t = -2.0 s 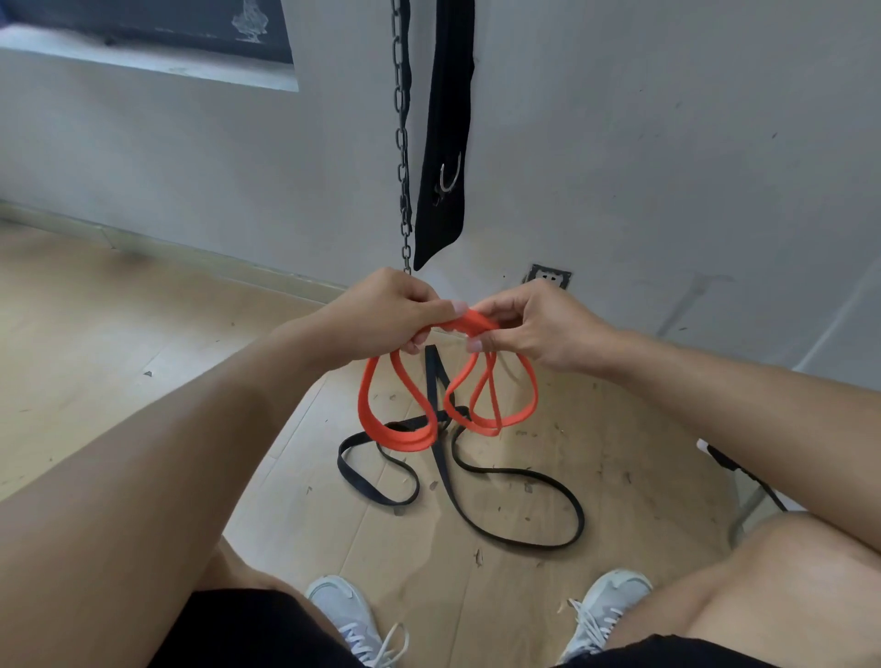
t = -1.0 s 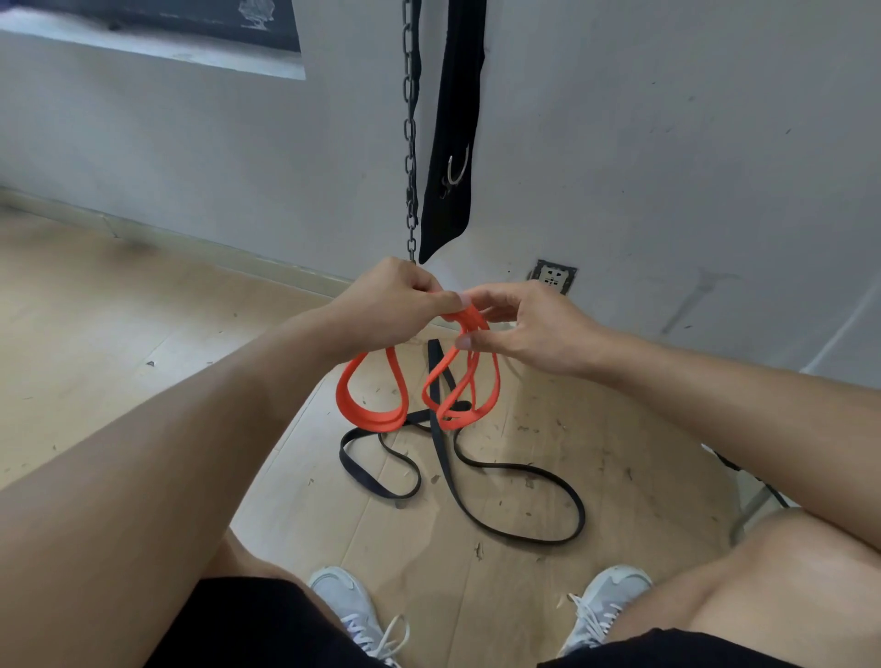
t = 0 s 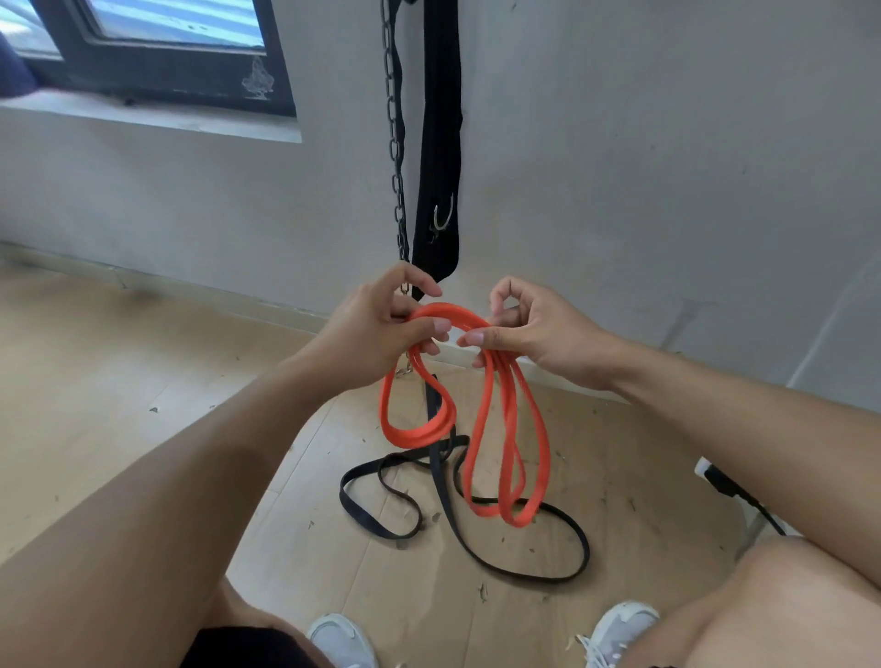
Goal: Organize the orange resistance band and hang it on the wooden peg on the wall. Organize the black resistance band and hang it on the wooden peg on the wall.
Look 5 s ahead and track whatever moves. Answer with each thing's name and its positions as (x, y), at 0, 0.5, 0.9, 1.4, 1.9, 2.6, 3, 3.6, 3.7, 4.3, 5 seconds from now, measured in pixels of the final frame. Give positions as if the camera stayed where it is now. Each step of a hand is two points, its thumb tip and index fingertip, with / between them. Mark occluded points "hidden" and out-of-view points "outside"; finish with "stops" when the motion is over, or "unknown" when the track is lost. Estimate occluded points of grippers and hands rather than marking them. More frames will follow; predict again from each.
orange resistance band: (457, 320) (495, 217) outside outside outside outside outside outside outside outside hidden
left hand: (446, 320)/(437, 302) (477, 225)/(457, 205) outside outside unknown
right hand: (471, 339)/(492, 322) (508, 239)/(530, 216) outside outside unknown

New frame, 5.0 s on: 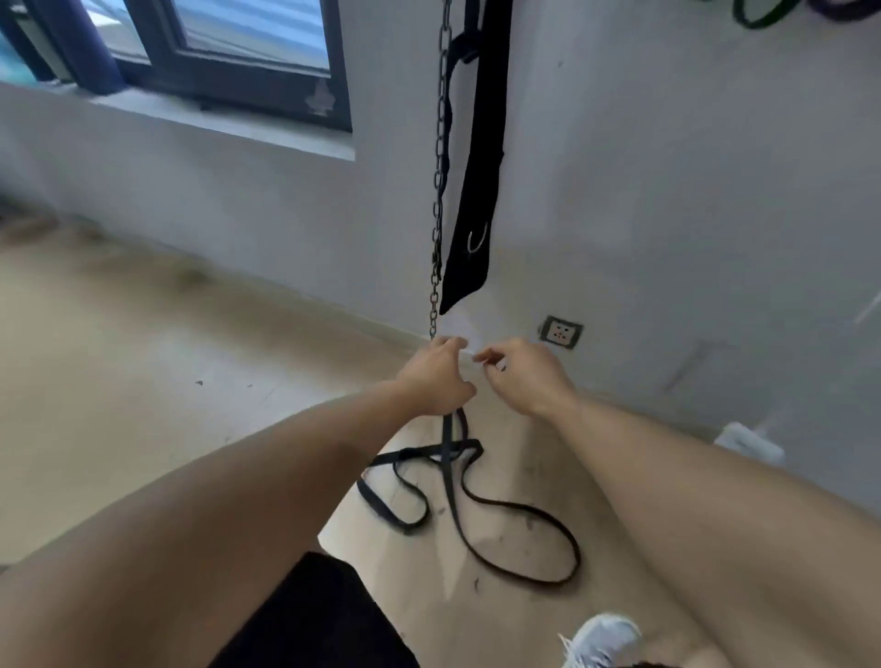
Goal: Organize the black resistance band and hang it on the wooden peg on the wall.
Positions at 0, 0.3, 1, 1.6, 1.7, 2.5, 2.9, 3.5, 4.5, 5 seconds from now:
black resistance band: (450, 489) (450, 489) (426, 456) (480, 418) (501, 396) (524, 413) (525, 457) (512, 437) (505, 434) (535, 370)
left hand: (470, 388)/(459, 342) (446, 427)/(440, 397) (397, 407)/(391, 391) (462, 409)/(445, 343) (479, 401)/(464, 328) (496, 379)/(511, 377) (488, 381)/(489, 383) (514, 363)/(512, 398) (507, 405)/(524, 410) (444, 380)/(452, 380)
right hand: (487, 370)/(472, 364) (464, 449)/(454, 440) (426, 464)/(416, 449) (463, 380)/(460, 378) (477, 362)/(472, 358) (566, 370)/(536, 378) (532, 398)/(533, 411) (505, 389)/(511, 377) (504, 419)/(500, 399) (514, 388)/(528, 396)

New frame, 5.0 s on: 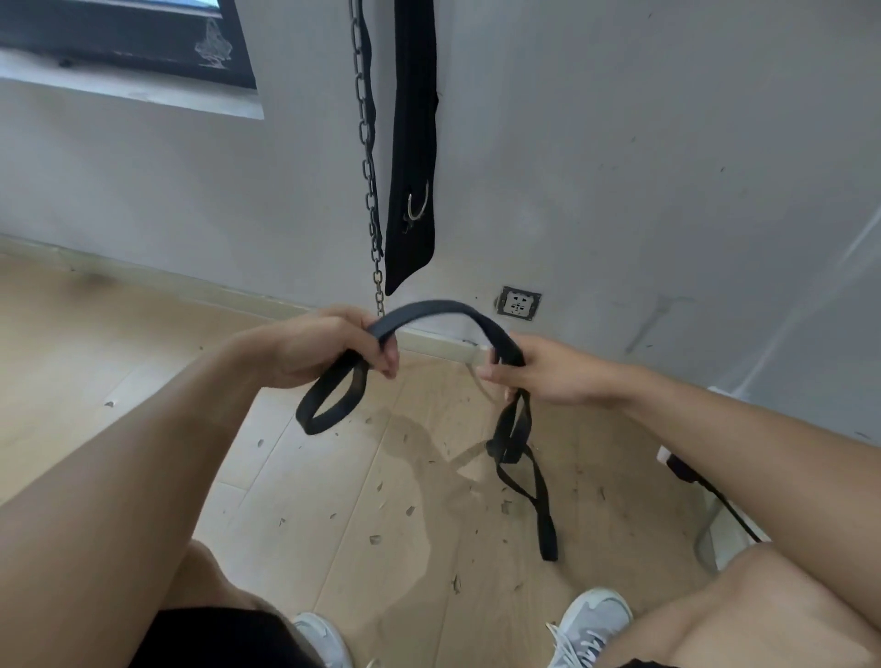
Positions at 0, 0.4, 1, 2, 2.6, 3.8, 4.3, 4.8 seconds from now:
black resistance band: (498, 344) (483, 351) (485, 356) (483, 374) (468, 359) (462, 308) (461, 290) (459, 296)
left hand: (392, 369)/(401, 368) (466, 400)/(470, 392) (482, 377)/(494, 370) (487, 359)/(483, 390) (472, 384)/(452, 381) (476, 331)/(451, 335) (452, 261)/(440, 291) (443, 255)/(443, 276)
right hand: (476, 369)/(492, 376) (480, 351)/(469, 372) (487, 359)/(455, 337) (484, 388)/(474, 378) (469, 387)/(453, 355) (474, 349)/(474, 321) (467, 356)/(464, 339) (448, 364)/(444, 339)

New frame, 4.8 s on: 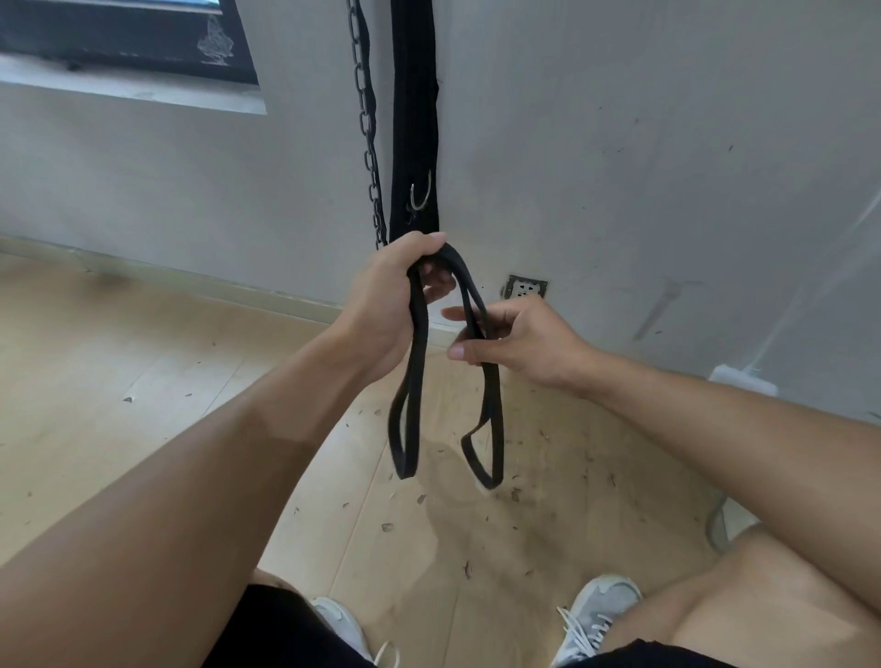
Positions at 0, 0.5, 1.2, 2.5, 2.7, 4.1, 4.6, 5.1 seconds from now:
black resistance band: (461, 282) (460, 349) (478, 350) (451, 332) (449, 342) (454, 320) (453, 317) (455, 305)
left hand: (444, 242)/(444, 262) (439, 221)/(441, 237) (422, 286)/(410, 284) (470, 331)/(460, 314) (473, 320)/(462, 303) (450, 328)/(436, 323) (458, 324)/(446, 317) (462, 294)/(444, 303)
right hand: (451, 351)/(447, 326) (420, 390)/(431, 385) (461, 362)/(461, 320) (465, 377)/(456, 353) (453, 370)/(450, 350) (476, 354)/(481, 325) (461, 353)/(458, 329) (464, 328)/(460, 318)

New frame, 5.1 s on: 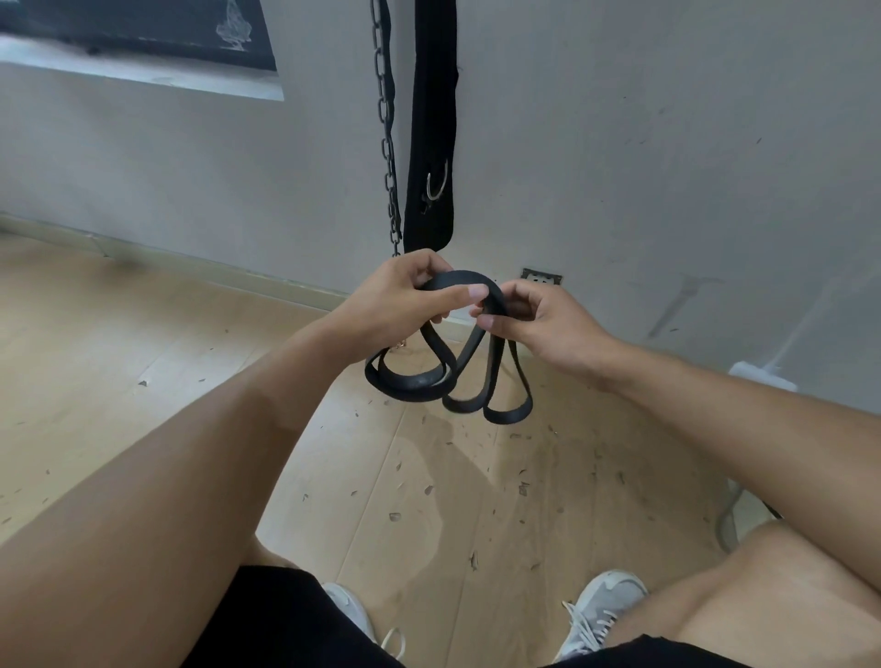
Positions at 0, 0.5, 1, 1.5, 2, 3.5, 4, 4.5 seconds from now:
black resistance band: (471, 296) (475, 303) (474, 304) (471, 296) (473, 293) (478, 315) (477, 291) (527, 255)
left hand: (479, 285)/(460, 293) (470, 272)/(460, 302) (484, 304)/(462, 308) (466, 275)/(453, 296) (472, 272)/(454, 281) (489, 252)/(464, 261) (491, 296)/(474, 265) (536, 256)/(519, 229)
right hand: (479, 319)/(475, 309) (473, 335)/(474, 316) (475, 330)/(470, 311) (471, 317)/(461, 315) (472, 326)/(458, 314) (457, 349)/(450, 336) (491, 292)/(490, 274) (530, 264)/(532, 240)

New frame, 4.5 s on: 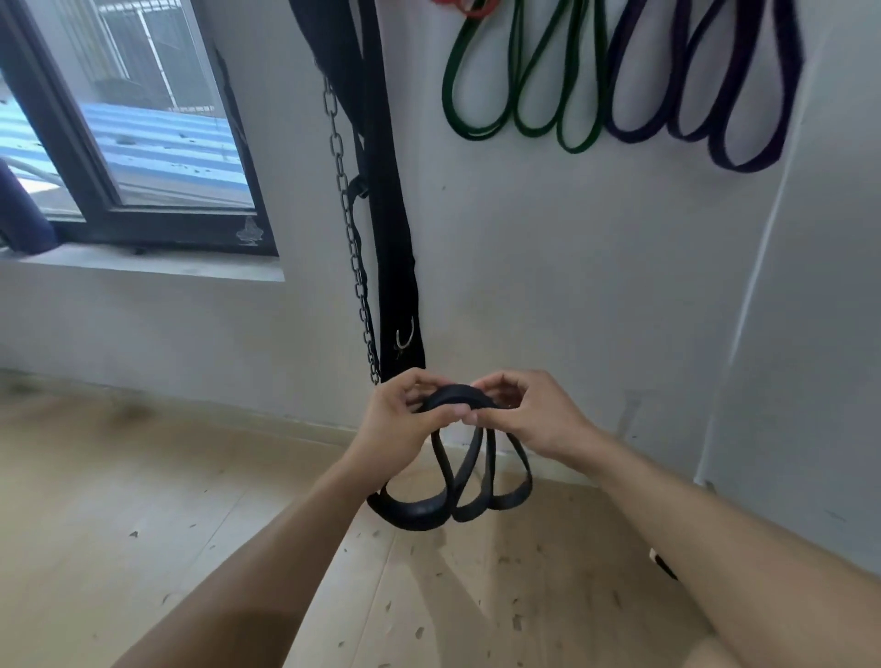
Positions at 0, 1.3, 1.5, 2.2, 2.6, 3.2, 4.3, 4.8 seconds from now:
black resistance band: (461, 406) (504, 450) (504, 438) (478, 382) (505, 280) outside outside outside
left hand: (466, 408)/(454, 387) (459, 381)/(457, 388) (439, 364)/(440, 370) (501, 329)/(486, 316) (518, 197)/(502, 193) outside outside outside
right hand: (464, 414)/(465, 394) (494, 487)/(482, 473) (489, 478)/(483, 466) (493, 368)/(514, 336) (516, 227)/(536, 211) outside outside outside

